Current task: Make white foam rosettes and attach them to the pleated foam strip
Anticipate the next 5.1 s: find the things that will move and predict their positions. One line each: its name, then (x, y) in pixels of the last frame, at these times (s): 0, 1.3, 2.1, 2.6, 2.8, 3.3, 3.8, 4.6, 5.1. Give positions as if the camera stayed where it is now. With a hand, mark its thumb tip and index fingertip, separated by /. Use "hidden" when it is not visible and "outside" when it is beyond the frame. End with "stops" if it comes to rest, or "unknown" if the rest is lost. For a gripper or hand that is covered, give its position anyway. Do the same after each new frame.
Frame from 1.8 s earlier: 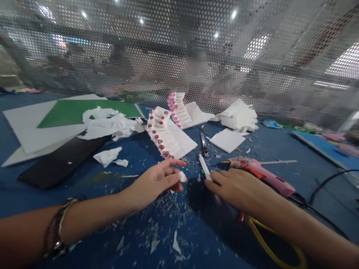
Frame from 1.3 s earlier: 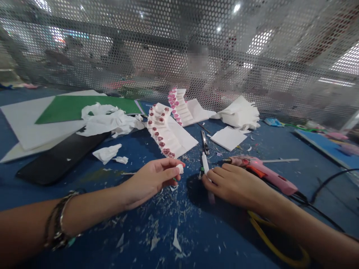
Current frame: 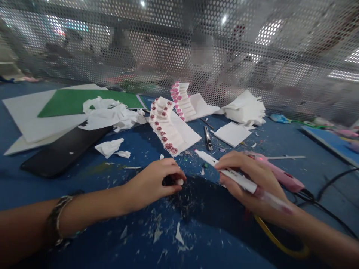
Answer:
white marker with dark red end: (240, 180) (225, 184) (226, 188) (226, 191) (226, 193) (227, 190) (228, 193) stops
left hand: (182, 187)/(185, 186) (177, 186)/(180, 188) (177, 186)/(181, 186) (175, 185)/(180, 186) (176, 186)/(178, 186) (177, 190)/(177, 189) (178, 190)/(179, 189) (179, 191)/(179, 189) (179, 192)/(177, 190)
right hand: (222, 176)/(214, 172) (207, 180)/(200, 188) (208, 182)/(200, 191) (209, 184)/(200, 192) (209, 186)/(199, 194) (209, 184)/(199, 191) (209, 185)/(200, 193) (209, 185)/(199, 193) (210, 182)/(201, 192)

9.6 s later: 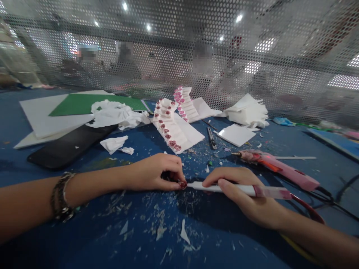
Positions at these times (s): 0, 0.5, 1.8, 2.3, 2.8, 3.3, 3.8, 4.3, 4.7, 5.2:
right hand: (217, 181)/(206, 191) (218, 182)/(207, 193) (216, 184)/(205, 195) (218, 187)/(205, 196) (217, 187)/(204, 196) (216, 189)/(204, 196) (215, 187)/(204, 195) (217, 190)/(204, 197) (218, 188)/(203, 193) (216, 190)/(203, 195)

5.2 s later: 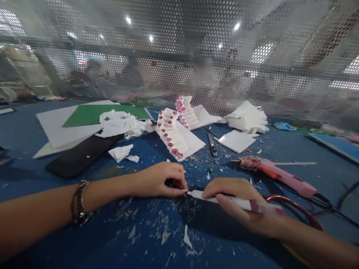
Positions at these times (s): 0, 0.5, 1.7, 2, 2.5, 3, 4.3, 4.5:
white marker with dark red end: (236, 203) (235, 198) (233, 181) (231, 188) (229, 191) (230, 190) (235, 198) (236, 199)
left hand: (183, 193)/(186, 194) (180, 193)/(187, 188) (176, 197)/(188, 191) (180, 206)/(188, 195) (183, 202)/(188, 202) (181, 199)/(185, 200) (178, 202)/(182, 203) (178, 202)/(182, 201)
right hand: (215, 197)/(203, 202) (215, 193)/(203, 199) (222, 185)/(210, 192) (217, 190)/(207, 197) (217, 191)/(207, 202) (216, 190)/(206, 203) (219, 200)/(204, 205) (218, 200)/(203, 206)

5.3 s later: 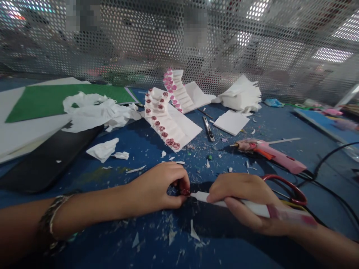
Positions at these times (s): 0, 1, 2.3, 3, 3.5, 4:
small white foam rosette tinted red: (186, 193) (188, 196) (187, 196) (179, 154) (168, 137) (176, 143)
white marker with dark red end: (252, 208) (252, 212) (230, 188) (220, 190) stops
pink hot glue gun: (270, 152) (270, 152) (270, 152) (268, 151) (275, 129) (248, 128)
left hand: (182, 197)/(185, 196) (189, 200)/(185, 198) (190, 207)/(189, 197) (181, 155)/(184, 156) (170, 135)/(167, 142) (175, 146)/(176, 143)
right hand: (224, 197)/(208, 205) (229, 204)/(207, 208) (221, 182)/(209, 180) (274, 154)/(283, 169) (283, 136)/(277, 142) (250, 153)/(253, 135)

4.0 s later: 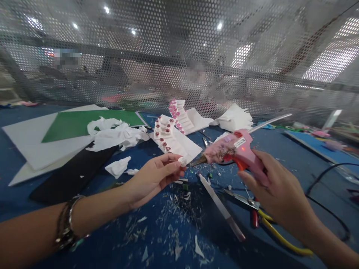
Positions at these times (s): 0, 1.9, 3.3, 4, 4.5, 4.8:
small white foam rosette tinted red: (182, 161) (181, 162) (178, 171) (206, 166) (217, 163) (202, 160)
pink hot glue gun: (238, 149) hidden hidden hidden (295, 178) (295, 178)
pleated white foam strip with dark red rosettes: (174, 140) (174, 140) (174, 140) (175, 145) (176, 151) (177, 169)
left hand: (181, 163)/(182, 161) (180, 166)/(179, 162) (182, 188)/(180, 182) (169, 130)/(173, 115) (168, 137)/(169, 126) (172, 152)/(163, 147)

